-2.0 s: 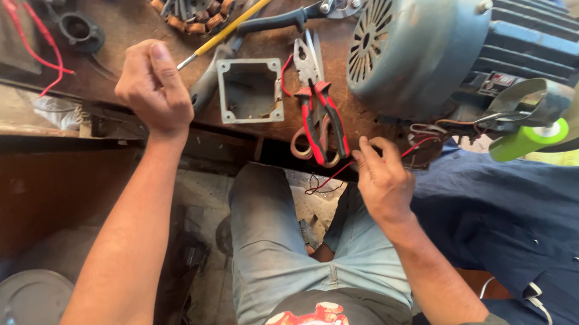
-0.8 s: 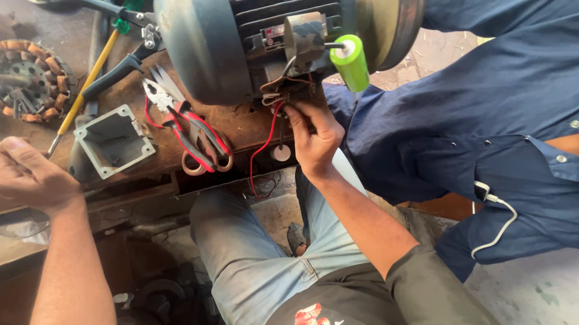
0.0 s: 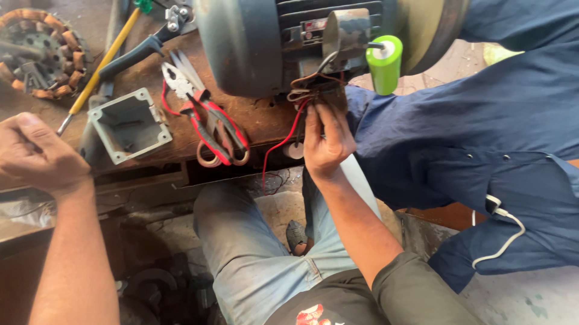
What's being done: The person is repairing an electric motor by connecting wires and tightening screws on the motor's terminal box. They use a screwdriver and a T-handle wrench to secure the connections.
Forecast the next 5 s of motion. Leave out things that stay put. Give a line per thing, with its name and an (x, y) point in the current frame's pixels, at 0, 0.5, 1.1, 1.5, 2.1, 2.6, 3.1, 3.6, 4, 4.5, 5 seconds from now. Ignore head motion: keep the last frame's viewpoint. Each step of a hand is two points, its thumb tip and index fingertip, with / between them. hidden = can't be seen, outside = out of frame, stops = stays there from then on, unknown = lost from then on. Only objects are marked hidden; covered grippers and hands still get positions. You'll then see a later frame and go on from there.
red and black handled pliers: (196, 106) (196, 106) (196, 106) (196, 106) (217, 103) (190, 121) stops
left hand: (25, 123)/(46, 133) (29, 123)/(53, 138) (39, 110)/(52, 117) (42, 106)/(51, 110) (48, 114)/(55, 117) (48, 114)/(60, 118) (49, 109)/(61, 118) (43, 122)/(60, 130) (30, 125)/(51, 140) stops
right hand: (313, 106)/(320, 101) (310, 104)/(318, 98) (322, 97)/(327, 94) (276, 131)/(278, 122) (242, 134)/(245, 126) (221, 126)/(222, 115) (244, 131)/(239, 123) (286, 136)/(291, 132) (317, 107)/(327, 103) (312, 109)/(320, 105) (311, 108)/(323, 106)

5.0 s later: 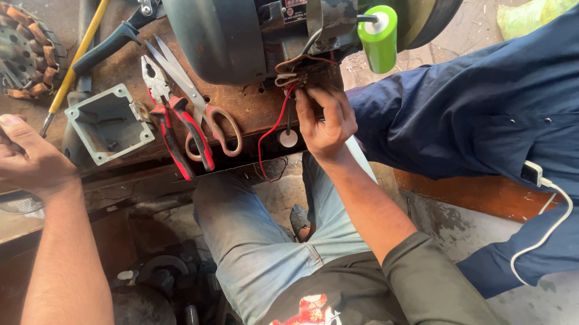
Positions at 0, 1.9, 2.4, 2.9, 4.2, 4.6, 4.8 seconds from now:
right hand: (300, 89)/(312, 87) (305, 95)/(300, 93) (296, 92)/(294, 103) (304, 92)/(297, 98) (303, 86)/(303, 87) stops

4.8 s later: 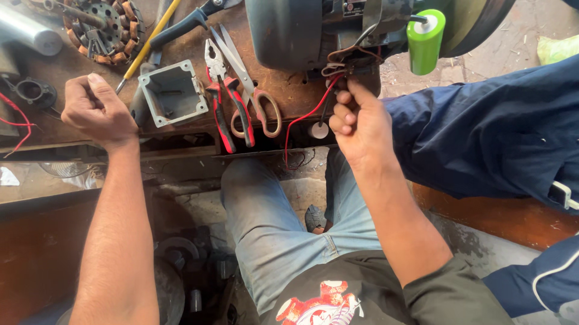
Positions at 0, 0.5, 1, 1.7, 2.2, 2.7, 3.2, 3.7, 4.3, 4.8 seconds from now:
left hand: (92, 77)/(101, 85) (91, 75)/(101, 84) (90, 76)/(101, 85) (88, 65)/(99, 76) (208, 124)/(203, 128) (117, 76)/(111, 85) (131, 112)/(117, 106) outside outside outside
right hand: (351, 80)/(347, 85) (350, 80)/(348, 89) (344, 80)/(338, 87) (349, 70)/(346, 73) (297, 172)/(297, 166) (295, 179)/(295, 174) (307, 158)/(307, 154) (279, 113)/(290, 112) (279, 119)/(291, 114) (278, 120)/(289, 110)

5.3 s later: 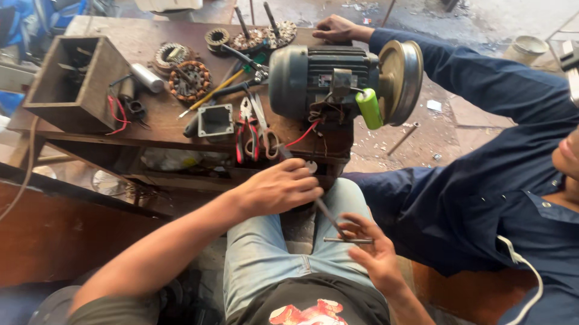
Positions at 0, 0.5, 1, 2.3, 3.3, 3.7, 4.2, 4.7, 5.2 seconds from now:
metal T-handle socket wrench: (320, 204) (350, 193) (331, 184) (332, 177) (333, 180) (330, 182) (332, 176) (333, 175) (339, 174)
left hand: (303, 199)/(315, 192) (334, 163)/(335, 146) (327, 145)/(335, 146) (334, 136)/(334, 134) (336, 132)/(339, 134) (337, 132)/(339, 132) (334, 131)/(339, 132) (334, 129)/(338, 130) (337, 131)/(338, 127)
right hand: (349, 249)/(344, 217) (351, 227)/(351, 213) (329, 213)/(337, 197) (320, 227)/(333, 206) (344, 231)/(354, 211) (319, 208)/(327, 191) (326, 213)/(339, 194) (329, 210)/(339, 186) (345, 200)/(338, 189)

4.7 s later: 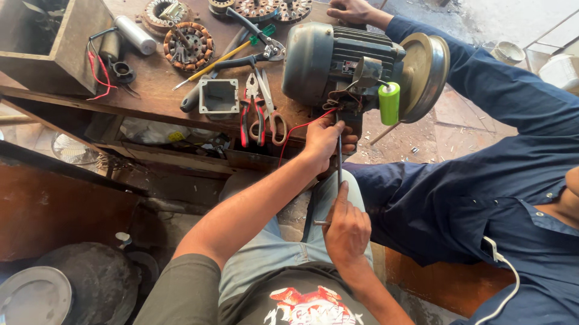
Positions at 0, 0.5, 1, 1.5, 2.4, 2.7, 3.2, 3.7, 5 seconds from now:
metal T-handle socket wrench: (339, 169) (345, 168) (352, 175) (351, 187) (354, 176) (342, 168) (342, 167) (349, 166) (346, 172)
left hand: (343, 121)/(346, 122) (346, 123)/(348, 118) (350, 131)/(342, 115) (343, 132)/(336, 114) (340, 128)/(339, 115) (337, 127)/(337, 118) (339, 126)/(341, 117) (344, 126)/(344, 118) (347, 130)/(348, 135)
right hand: (334, 205)/(347, 182) (349, 195)/(343, 183) (366, 203)/(353, 191) (359, 215)/(351, 200) (355, 211)/(361, 195) (342, 202)/(351, 187) (338, 203)/(350, 183) (349, 199)/(351, 185) (346, 208)/(352, 185)

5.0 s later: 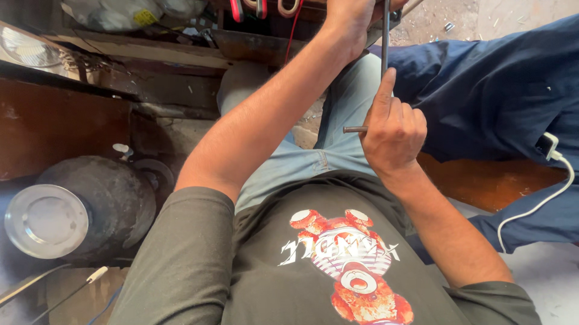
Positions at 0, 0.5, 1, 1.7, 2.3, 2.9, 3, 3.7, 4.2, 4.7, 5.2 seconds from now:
metal T-handle socket wrench: (385, 50) (388, 50) (393, 50) (387, 47) (385, 43) (387, 52) (386, 52) (393, 96) (382, 101) (386, 102) (286, 128)
right hand: (381, 102)/(396, 68) (379, 101)/(397, 70) (384, 90)/(399, 71) (381, 93)/(388, 70) (374, 93)/(395, 66) (376, 94)/(382, 70) (382, 93)/(379, 71) (396, 140)/(389, 118) (389, 143)/(383, 123) (390, 143)/(387, 123) (364, 122)/(355, 100)

